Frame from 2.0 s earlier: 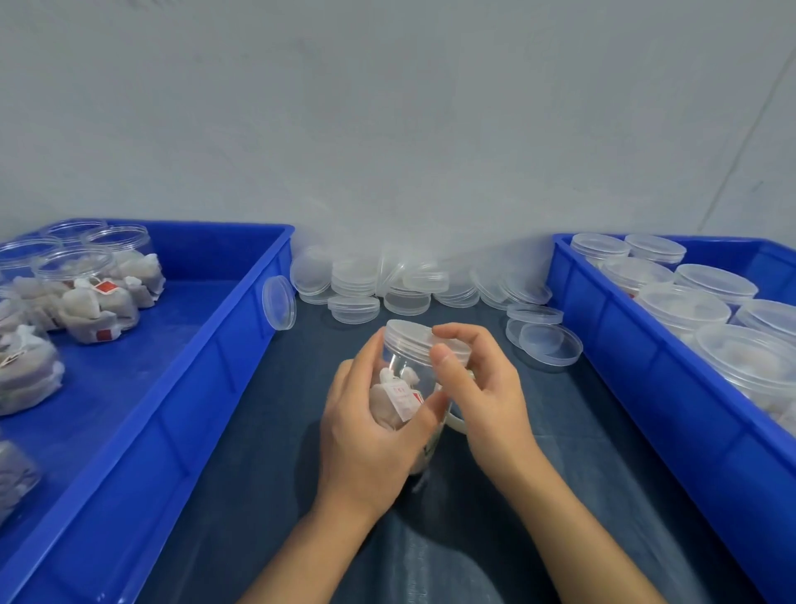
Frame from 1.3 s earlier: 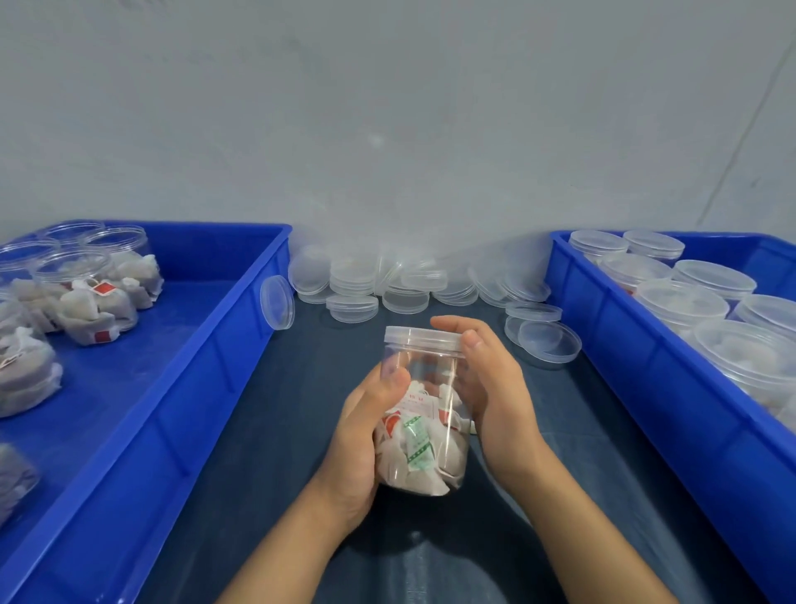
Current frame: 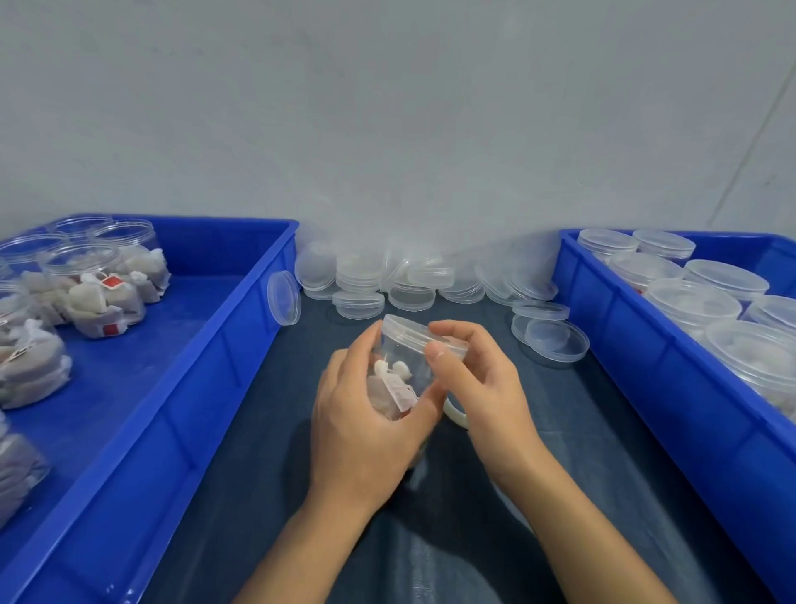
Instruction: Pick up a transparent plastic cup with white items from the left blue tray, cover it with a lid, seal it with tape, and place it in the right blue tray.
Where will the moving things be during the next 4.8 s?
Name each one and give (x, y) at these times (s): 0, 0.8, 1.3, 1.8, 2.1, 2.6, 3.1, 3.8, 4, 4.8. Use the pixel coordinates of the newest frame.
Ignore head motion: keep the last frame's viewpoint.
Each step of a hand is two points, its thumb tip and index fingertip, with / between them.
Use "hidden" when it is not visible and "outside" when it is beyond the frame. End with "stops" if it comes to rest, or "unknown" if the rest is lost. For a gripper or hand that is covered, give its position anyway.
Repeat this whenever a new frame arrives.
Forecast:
clear lidded plastic jar of white sachets: (410, 384) (427, 406) (426, 406) (440, 403) (441, 400) (385, 363) (382, 357) stops
roll of clear tape: (460, 410) hidden hidden hidden hidden (470, 395) (459, 333) (440, 363) (444, 358) (466, 347)
left hand: (442, 385)/(390, 327) (430, 359)/(462, 377) (428, 374)/(421, 370) (450, 392)/(420, 370) (453, 395)/(418, 366) (416, 370)/(350, 350) (414, 364)/(347, 311) (397, 363)/(408, 319) (409, 359)/(402, 323) (422, 369)/(425, 368)
right hand: (430, 357)/(425, 337) (471, 335)/(432, 336) (461, 335)/(431, 329) (459, 344)/(446, 333) (451, 349)/(448, 332) (451, 419)/(468, 412) (463, 347)/(466, 359) (462, 407)/(454, 404) (461, 392)/(457, 393) (464, 375)/(471, 387)

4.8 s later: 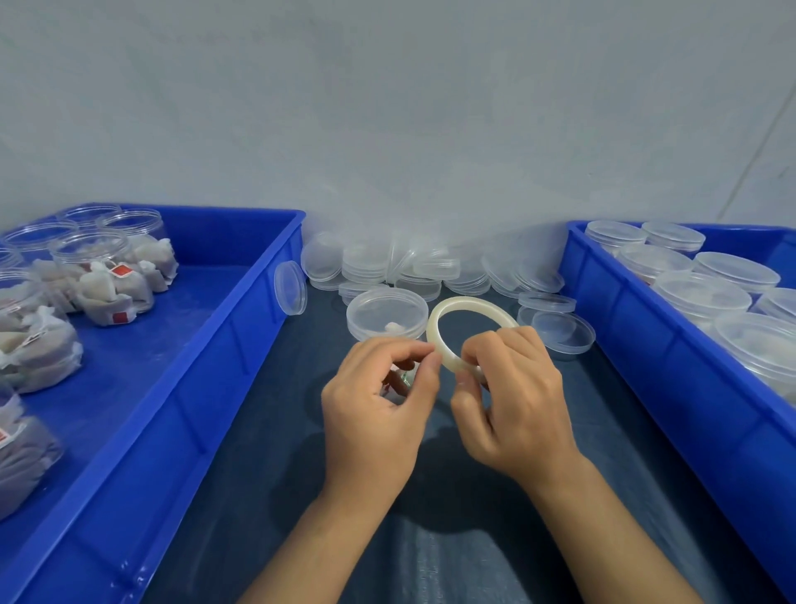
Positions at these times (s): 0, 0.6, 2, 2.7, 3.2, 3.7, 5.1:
left hand: (429, 358)/(432, 356) (423, 355)/(426, 353) (432, 356)/(432, 358) (408, 352)/(414, 360) (387, 350)/(391, 364) (370, 350)/(372, 362) (380, 336)/(360, 309)
right hand: (470, 363)/(477, 375) (468, 361)/(474, 372) (468, 355)/(478, 371) (448, 335)/(466, 341) (455, 329)/(475, 344) (442, 327)/(463, 330) (434, 319)/(433, 306)

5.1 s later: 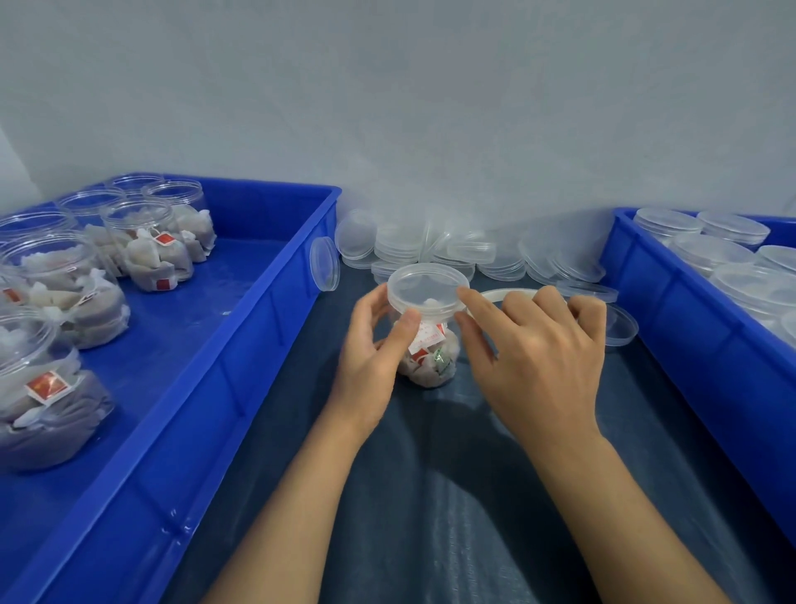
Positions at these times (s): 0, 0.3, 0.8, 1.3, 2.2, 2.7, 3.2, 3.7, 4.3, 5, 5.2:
clear lidded plastic jar of white sachets: (428, 325) (423, 331) (418, 341) (419, 346) (425, 351) (429, 356) (444, 345) (423, 338) (426, 340) (439, 344) (443, 347)
roll of clear tape: (507, 308) (504, 311) (501, 322) (505, 322) (512, 329) (516, 336) (524, 336) (504, 334) (514, 330) (530, 334) (531, 334)
left hand: (420, 313)/(398, 286) (435, 309)/(409, 291) (434, 307)/(406, 306) (403, 290)/(403, 318) (401, 285)/(408, 318) (406, 287)/(411, 323) (480, 354)/(422, 280) (453, 347)/(388, 270) (458, 347)/(390, 274) (475, 349)/(406, 272) (477, 354)/(422, 281)
right hand: (477, 298)/(476, 287) (476, 300)/(475, 287) (487, 310)/(473, 291) (495, 309)/(490, 294) (483, 312)/(488, 292) (484, 329)/(471, 305) (494, 322)/(483, 313) (517, 302)/(503, 328) (501, 317)/(523, 352) (494, 311)/(540, 354) (496, 312)/(539, 356)

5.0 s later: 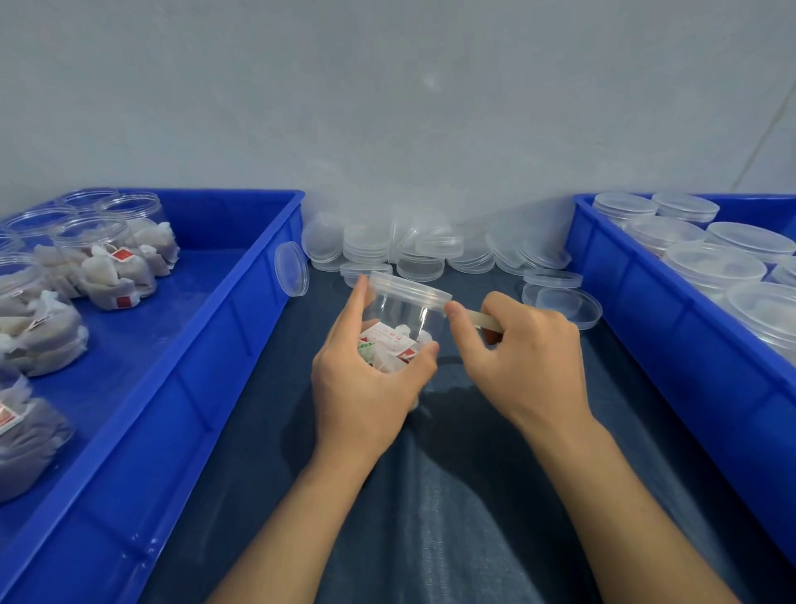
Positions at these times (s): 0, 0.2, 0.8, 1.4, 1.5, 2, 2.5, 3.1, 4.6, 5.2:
clear lidded plastic jar of white sachets: (399, 342) (404, 345) (388, 355) (393, 359) (393, 360) (377, 349) (382, 349) (388, 353) (378, 349) (381, 351)
roll of clear tape: (490, 325) (491, 325) (470, 325) (476, 325) (476, 323) (459, 326) (465, 324) (472, 322) (464, 334) (465, 334)
left hand: (436, 345)/(365, 273) (440, 349)/(382, 281) (404, 301)/(363, 304) (399, 304)/(362, 291) (429, 316)/(362, 285) (404, 309)/(336, 266) (431, 321)/(355, 275) (430, 323)/(366, 278) (410, 317)/(341, 262) (429, 322)/(354, 267)
right hand: (453, 305)/(502, 345) (456, 305)/(500, 346) (432, 316)/(475, 352) (453, 309)/(483, 348) (454, 311)/(484, 347) (445, 325)/(465, 356) (444, 324)/(470, 353) (445, 319)/(471, 352) (437, 327)/(487, 364) (441, 326)/(483, 368)

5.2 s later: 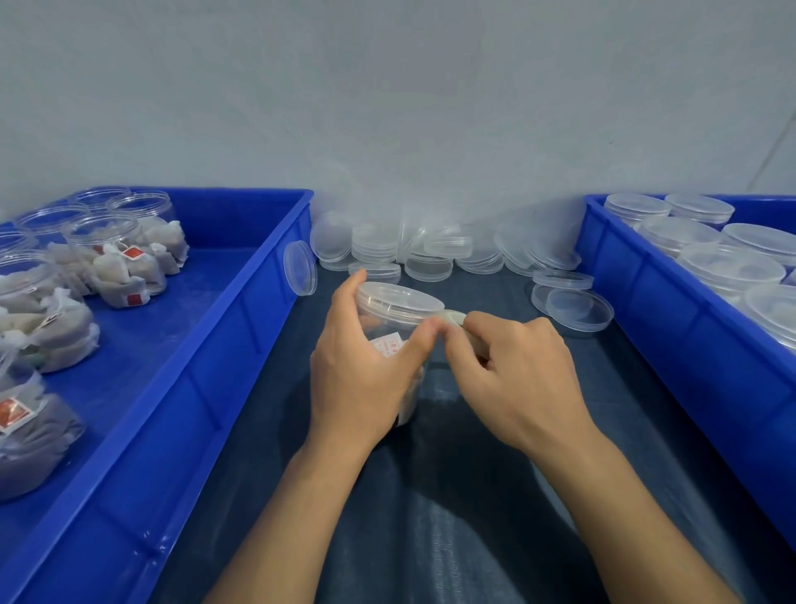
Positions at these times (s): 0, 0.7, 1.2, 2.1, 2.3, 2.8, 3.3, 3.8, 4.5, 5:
left hand: (441, 322)/(365, 266) (422, 313)/(359, 266) (405, 309)/(369, 273) (443, 314)/(365, 269) (445, 317)/(368, 270) (447, 319)/(372, 275) (436, 315)/(374, 287) (447, 327)/(370, 271) (444, 329)/(379, 280) (456, 333)/(377, 292)
right hand: (452, 326)/(495, 370) (455, 317)/(497, 358) (454, 317)/(496, 358) (463, 322)/(489, 359) (465, 318)/(496, 355) (459, 322)/(491, 356) (473, 332)/(485, 361) (458, 336)/(485, 362) (454, 334)/(494, 358) (460, 330)/(486, 360)

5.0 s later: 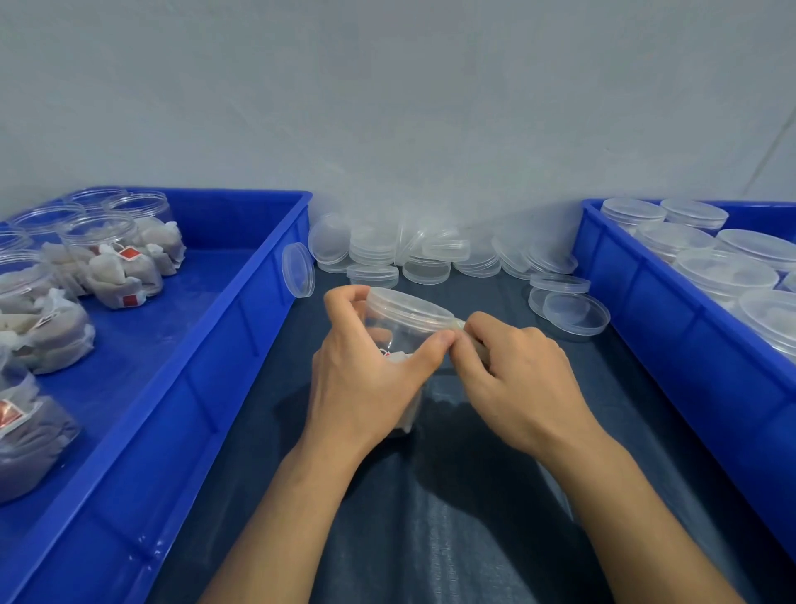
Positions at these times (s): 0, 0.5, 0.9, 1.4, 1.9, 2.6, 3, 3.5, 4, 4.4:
clear lidded plastic jar of white sachets: (398, 357) (390, 350) (391, 349) (385, 350) (393, 357) (393, 354) (383, 350) (387, 350) (391, 356) (391, 355)
roll of clear tape: (480, 345) (472, 345) (473, 345) (466, 346) (478, 344) (475, 346) (465, 350) (473, 347) stops
left hand: (455, 337)/(376, 295) (423, 319)/(359, 265) (437, 328)/(362, 281) (422, 320)/(365, 284) (419, 321)/(378, 292) (429, 321)/(381, 290) (408, 315)/(358, 277) (441, 322)/(366, 279) (430, 316)/(382, 287) (438, 327)/(380, 295)
right hand: (459, 333)/(485, 364) (448, 336)/(496, 365) (447, 338)/(498, 366) (440, 328)/(486, 365) (451, 332)/(498, 361) (447, 333)/(493, 367) (440, 336)/(480, 371) (448, 337)/(496, 370) stops

